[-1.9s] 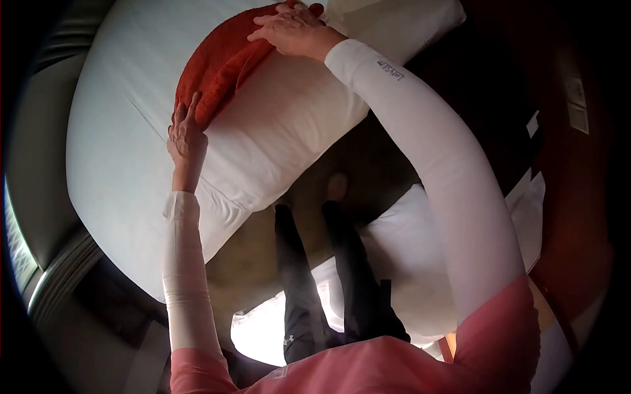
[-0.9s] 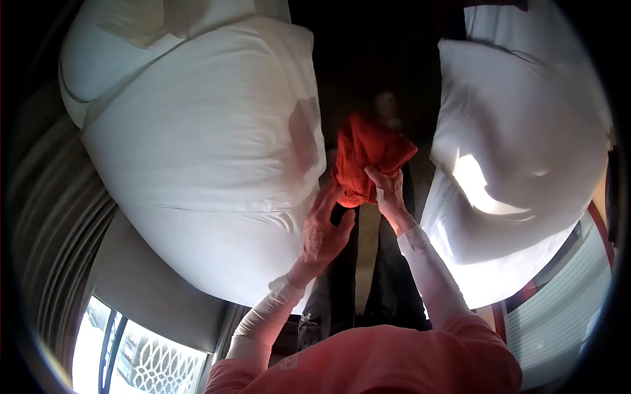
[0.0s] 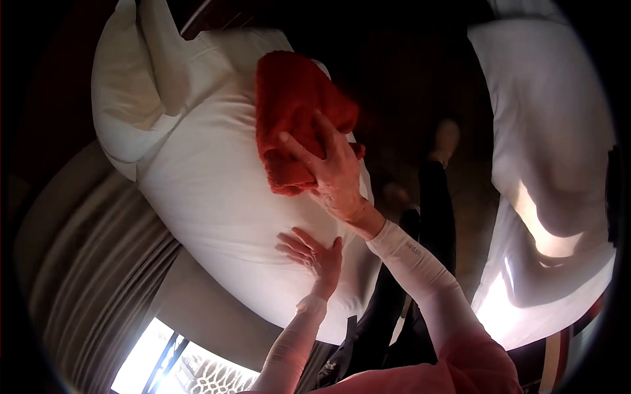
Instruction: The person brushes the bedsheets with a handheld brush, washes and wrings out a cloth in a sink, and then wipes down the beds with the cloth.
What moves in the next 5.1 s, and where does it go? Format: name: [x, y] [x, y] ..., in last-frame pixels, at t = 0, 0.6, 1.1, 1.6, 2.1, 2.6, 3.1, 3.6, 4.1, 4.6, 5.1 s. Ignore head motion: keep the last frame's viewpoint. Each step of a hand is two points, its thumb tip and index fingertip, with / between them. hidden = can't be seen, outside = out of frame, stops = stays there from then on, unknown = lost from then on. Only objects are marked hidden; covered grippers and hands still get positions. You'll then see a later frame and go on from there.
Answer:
red terry cloth towel: [301, 113] [388, 166] [380, 190] [583, 218] hidden hidden hidden hidden [568, 313] hidden [500, 353]
right hand: [302, 159]/[289, 134] [382, 186]/[387, 162] [377, 199]/[381, 180] [563, 278]/[541, 239] unknown

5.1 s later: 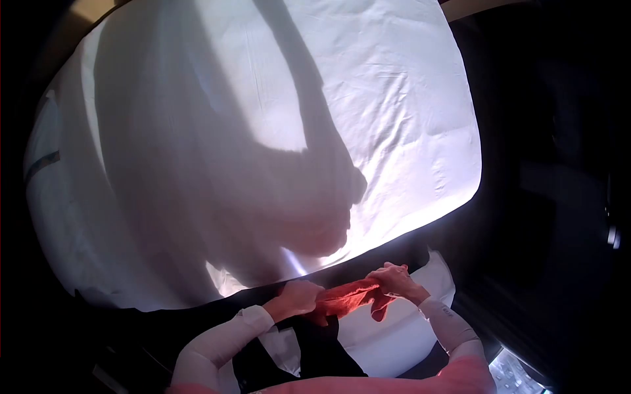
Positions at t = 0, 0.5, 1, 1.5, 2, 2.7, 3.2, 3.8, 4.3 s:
red terry cloth towel: [347, 297] [354, 100] [380, 310] [111, 230] [238, 315] [230, 271] [277, 299] [343, 285] [404, 216]
left hand: [313, 300]/[322, 292] [334, 124]/[337, 118] [348, 304]/[352, 302] [112, 261]/[109, 240] [221, 323]/[221, 317] [217, 282]/[217, 276] [260, 309]/[260, 304] [324, 300]/[324, 289] [380, 221]/[378, 217]
right hand: [379, 285]/[369, 277] [401, 123]/[389, 103] [402, 298]/[389, 295] [143, 213]/[132, 211] [256, 313]/[248, 306] [251, 270]/[247, 265] [309, 299]/[295, 301] [361, 282]/[358, 279] [423, 208]/[418, 202]

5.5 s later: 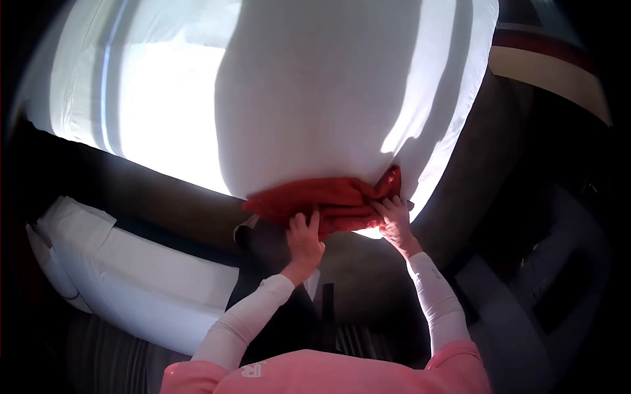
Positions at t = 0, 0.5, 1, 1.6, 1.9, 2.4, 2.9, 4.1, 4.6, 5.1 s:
red terry cloth towel: [328, 203] [370, 173] [401, 134] [511, 182] outside [471, 82] outside outside [492, 3] outside
left hand: [315, 236]/[315, 207] [302, 191]/[312, 154] [386, 174]/[386, 146] [501, 191]/[499, 181] outside [479, 103]/[473, 88] outside outside outside outside
right hand: [378, 218]/[370, 201] [423, 168]/[411, 147] [434, 135]/[427, 121] [524, 166]/[518, 160] outside [492, 66]/[482, 62] outside outside [505, 15]/[497, 15] unknown

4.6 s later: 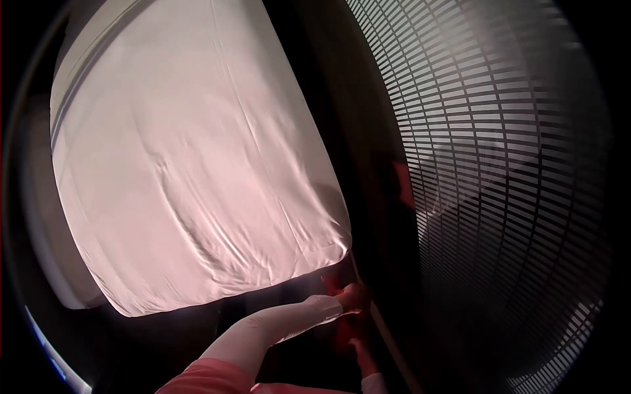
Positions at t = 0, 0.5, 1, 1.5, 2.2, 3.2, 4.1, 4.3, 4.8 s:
red terry cloth towel: [344, 320] [279, 308] [101, 17] [196, 230] [102, 4] [97, 43] [213, 9] [244, 177] [110, 192]
left hand: [364, 306]/[362, 301] [157, 133]/[143, 114] [126, 131]/[110, 124] [128, 132]/[114, 124] [125, 134]/[111, 125] [128, 132]/[110, 124] [128, 129]/[111, 121] [124, 130]/[108, 124] [186, 311]/[171, 305]
right hand: [348, 335]/[351, 324] [286, 325]/[290, 301] [110, 19]/[110, 7] [204, 242]/[200, 232] [105, 6]/[96, 9] [108, 47]/[99, 46] [228, 29]/[212, 15] [251, 209]/[234, 195] [110, 194]/[102, 171]

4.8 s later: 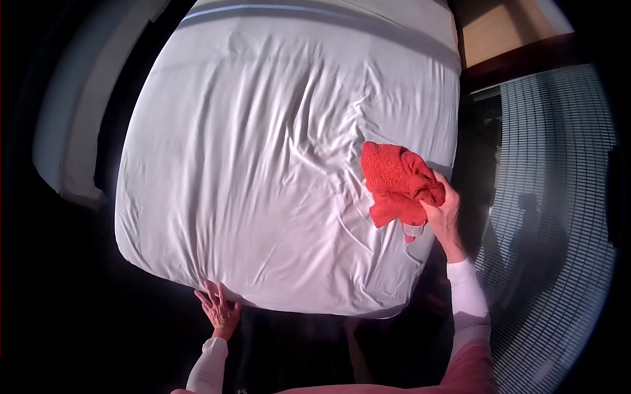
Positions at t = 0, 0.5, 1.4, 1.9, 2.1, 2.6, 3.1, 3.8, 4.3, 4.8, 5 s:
red terry cloth towel: [399, 184] [240, 248] [179, 222] [160, 188] [166, 171] [228, 144] [273, 295] [337, 353] [416, 238] [353, 347] [356, 337]
left hand: [239, 302]/[220, 287] [202, 304]/[199, 295] [140, 194]/[166, 191] [125, 157]/[146, 156] [131, 164]/[155, 137] [183, 164]/[197, 149] [218, 266]/[235, 262] [325, 344]/[328, 343] [385, 236]/[403, 229] [345, 348]/[347, 341] [350, 352]/[344, 348]
right hand: [415, 193]/[420, 171] [234, 271]/[227, 253] [218, 210]/[219, 188] [201, 212]/[203, 177] [249, 153]/[250, 146] [263, 174]/[258, 164] [328, 299]/[326, 295] [354, 359]/[355, 352] [421, 266]/[426, 251] [358, 351]/[358, 345] [366, 351]/[358, 346]

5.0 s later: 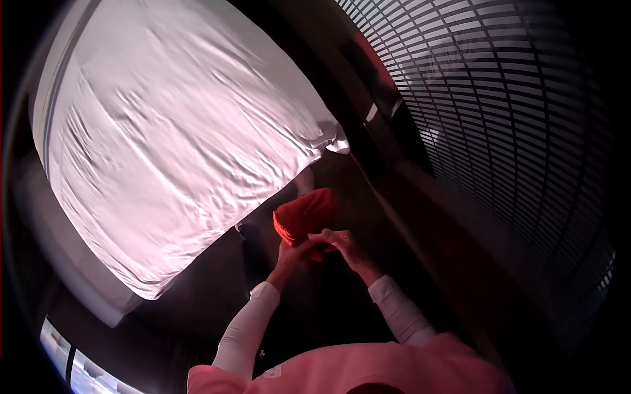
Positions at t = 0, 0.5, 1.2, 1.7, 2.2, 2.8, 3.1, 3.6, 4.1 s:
red terry cloth towel: [305, 217] [242, 252] [249, 282] [192, 282] [219, 252] [172, 271] [222, 281] [239, 204] [269, 239]
left hand: [313, 241]/[313, 237] [252, 271]/[248, 264] [260, 299]/[247, 289] [271, 280]/[271, 274] [290, 280]/[291, 275] [278, 284]/[280, 280] [285, 284]/[290, 279] [305, 276]/[308, 273] [315, 269]/[316, 268]
right hand: [325, 231]/[323, 225] [342, 142]/[342, 139] [257, 279]/[260, 271] [212, 290]/[203, 294] [228, 253]/[216, 253] [182, 268]/[177, 276] [224, 278]/[219, 282] [256, 207]/[245, 214] [287, 253]/[276, 257]

